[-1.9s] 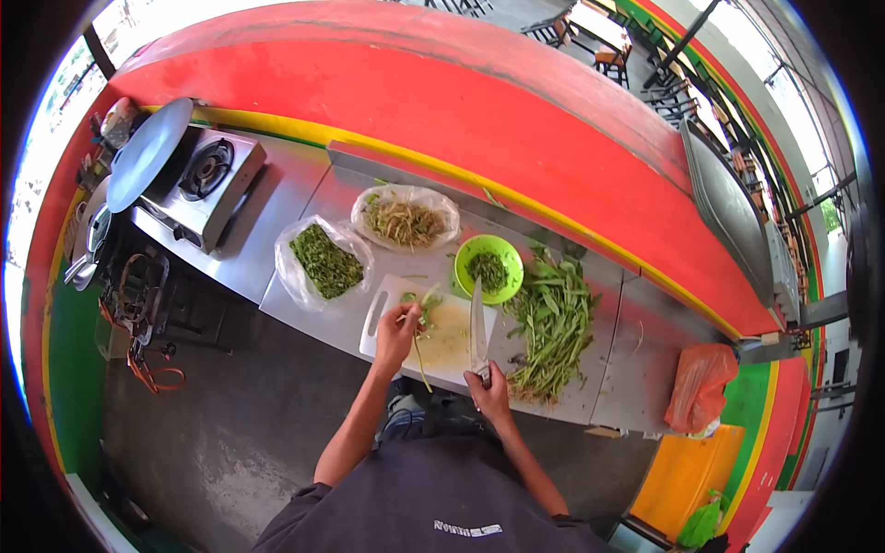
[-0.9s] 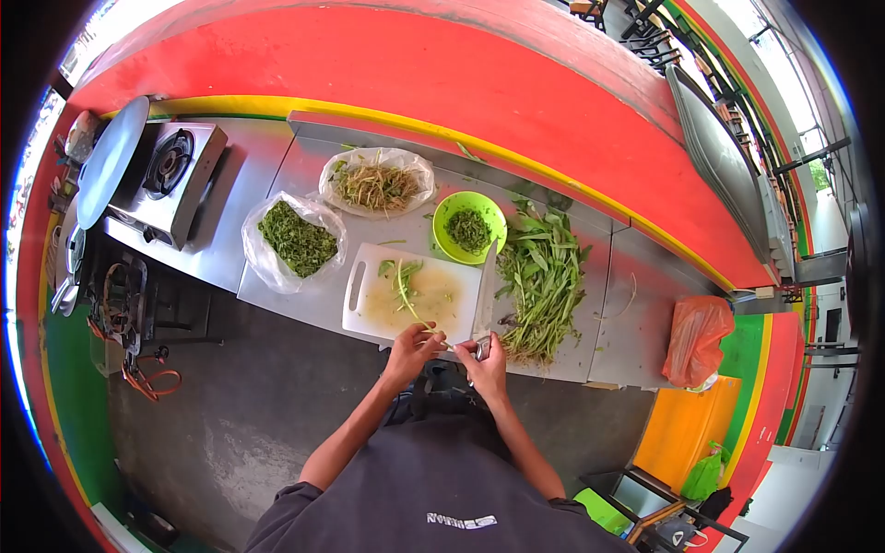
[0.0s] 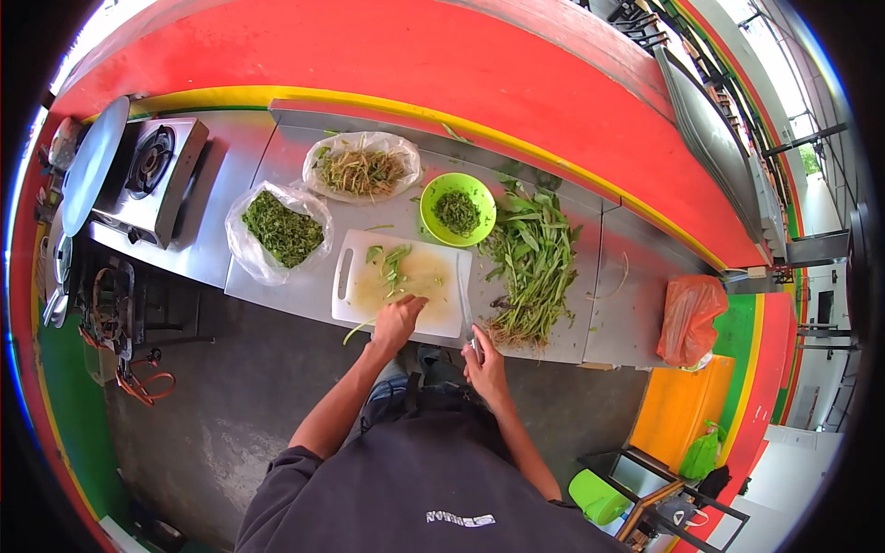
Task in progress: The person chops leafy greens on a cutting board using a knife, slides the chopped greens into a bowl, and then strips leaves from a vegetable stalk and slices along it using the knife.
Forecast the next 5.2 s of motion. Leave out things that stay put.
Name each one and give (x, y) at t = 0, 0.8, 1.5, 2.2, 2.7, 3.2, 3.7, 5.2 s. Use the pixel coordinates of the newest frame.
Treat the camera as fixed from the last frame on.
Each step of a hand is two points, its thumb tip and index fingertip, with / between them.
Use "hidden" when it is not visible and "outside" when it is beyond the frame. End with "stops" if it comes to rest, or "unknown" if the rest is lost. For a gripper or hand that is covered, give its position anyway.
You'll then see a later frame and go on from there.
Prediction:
kitchen knife: (466, 310) (451, 323) (449, 314) (448, 317) (447, 309) (446, 312) (445, 310) (441, 303)
thin green vegetable stalk: (366, 324) (374, 283) stops
left hand: (419, 306)/(424, 301) (422, 287)/(431, 283) stops
right hand: (466, 343)/(473, 322) (459, 361)/(462, 332) (453, 348)/(458, 319) (457, 353)/(459, 326) (453, 344)/(457, 315) (454, 348)/(457, 319) (453, 347)/(457, 319) (445, 335)/(451, 307)

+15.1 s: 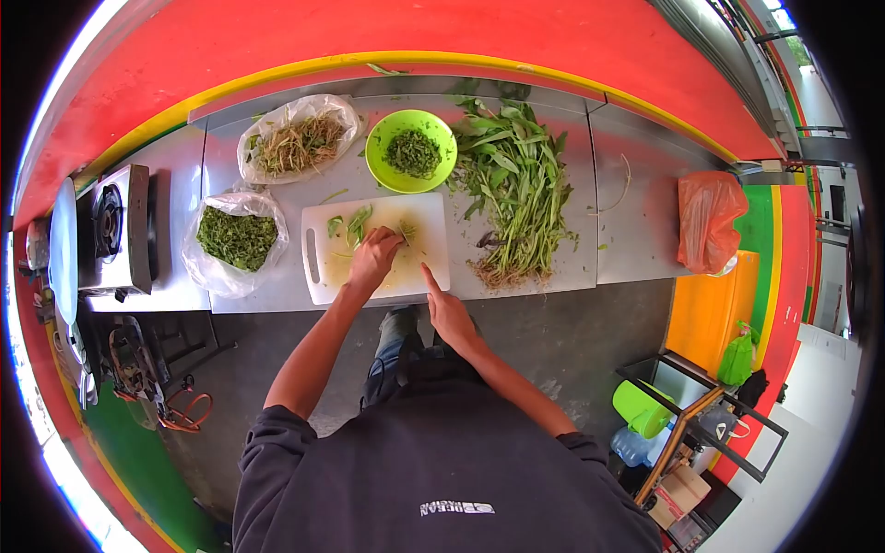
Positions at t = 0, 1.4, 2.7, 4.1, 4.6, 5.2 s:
kitchen knife: (416, 259) (416, 254) (410, 244) stops
right hand: (428, 295)/(428, 259) (426, 284)/(426, 250) (426, 284)/(426, 247) (420, 282)/(423, 247) (421, 281)/(424, 247) (416, 276)/(420, 241)

